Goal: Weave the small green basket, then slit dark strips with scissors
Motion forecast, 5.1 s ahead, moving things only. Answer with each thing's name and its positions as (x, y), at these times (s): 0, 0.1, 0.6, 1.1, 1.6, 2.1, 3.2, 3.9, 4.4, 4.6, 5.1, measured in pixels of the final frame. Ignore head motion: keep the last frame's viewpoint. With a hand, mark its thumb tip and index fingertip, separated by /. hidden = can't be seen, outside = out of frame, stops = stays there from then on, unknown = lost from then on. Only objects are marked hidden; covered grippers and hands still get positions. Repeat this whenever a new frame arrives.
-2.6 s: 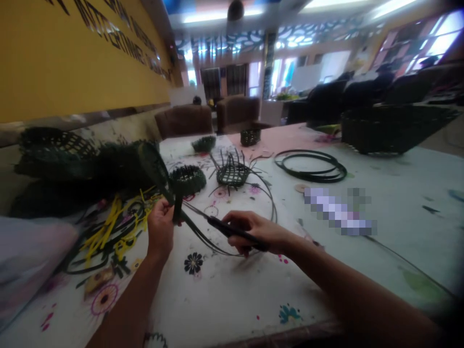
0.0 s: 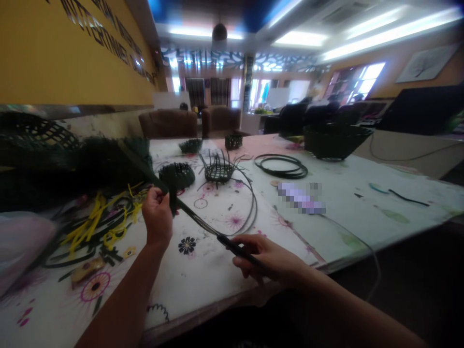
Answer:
left hand: (173, 192)/(167, 194) (174, 192)/(168, 195) (173, 192)/(166, 195) (177, 193)/(172, 195) (178, 195)/(175, 196) (181, 195)/(177, 196) (183, 195)/(179, 200) (183, 196)/(179, 200) (176, 191)/(170, 198) (181, 192)/(173, 200) (183, 192)/(171, 204)
right hand: (231, 261)/(224, 251) (231, 261)/(226, 253) (220, 256)/(215, 246) (220, 252)/(216, 244) (220, 252)/(215, 245) (220, 254)/(217, 248) (221, 258)/(217, 246) (221, 258)/(220, 254) (221, 266)/(216, 249) (221, 265)/(217, 247) (221, 266)/(216, 254)

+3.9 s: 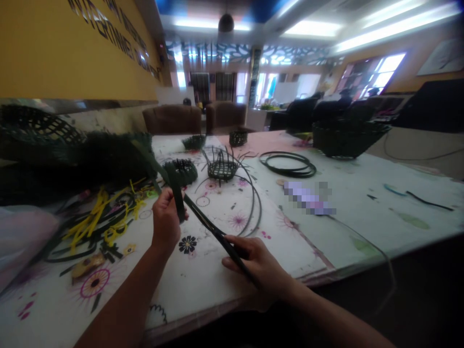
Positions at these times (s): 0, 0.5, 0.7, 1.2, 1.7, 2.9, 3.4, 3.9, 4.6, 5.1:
left hand: (184, 194)/(180, 199) (177, 188)/(170, 196) (182, 189)/(173, 199) (184, 190)/(171, 202) (181, 190)/(172, 201) (186, 191)/(174, 201) (188, 194)/(182, 203) (186, 192)/(177, 202) (182, 192)/(177, 202) (188, 193)/(182, 202)

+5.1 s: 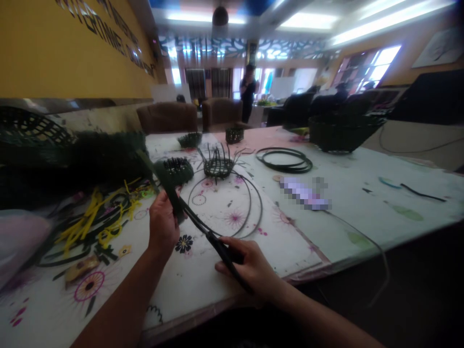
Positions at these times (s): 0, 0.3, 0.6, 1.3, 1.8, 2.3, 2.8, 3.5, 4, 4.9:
black scissors: (220, 250) (221, 250) (220, 251) (221, 250) (219, 251) (220, 250) (220, 251) (221, 250) (235, 241) (226, 246)
long dark green strip: (181, 203) (180, 203) (181, 203) (183, 202) (181, 205) (183, 203) (182, 203) (190, 205) (200, 171) (184, 193)
left hand: (181, 193)/(175, 202) (180, 194)/(173, 202) (181, 194)/(174, 201) (185, 193)/(172, 200) (178, 191)/(171, 201) (183, 193)/(176, 203) (178, 192)/(172, 200) (183, 192)/(180, 202) (172, 194)/(169, 206) (182, 182)/(178, 193)
right hand: (216, 269)/(213, 248) (217, 269)/(213, 248) (216, 268)/(213, 253) (216, 269)/(213, 248) (216, 268)/(213, 256) (215, 270)/(214, 251) (216, 268)/(215, 256) (217, 264)/(213, 246) (225, 248)/(222, 238) (223, 264)/(216, 248)

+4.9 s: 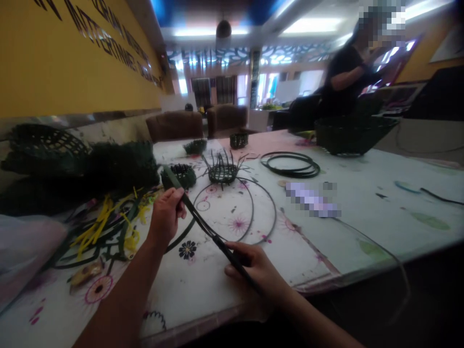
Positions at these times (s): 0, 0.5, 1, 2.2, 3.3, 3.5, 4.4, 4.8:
black scissors: (228, 253) (226, 253) (224, 256) (223, 257) (221, 261) stops
long dark green strip: (186, 200) (182, 205) (183, 207) (183, 208) (178, 210) stops
left hand: (185, 190)/(181, 200) (179, 196)/(176, 209) (179, 198)/(177, 212) (182, 199)/(177, 211) (178, 197)/(170, 208) (179, 199)/(172, 211) stops
right hand: (224, 271)/(218, 255) (221, 269)/(218, 254) (218, 272)/(216, 257) (218, 274)/(217, 262) (217, 280)/(214, 261) (215, 279)/(213, 259) (214, 281)/(211, 259) (213, 280)/(212, 267)

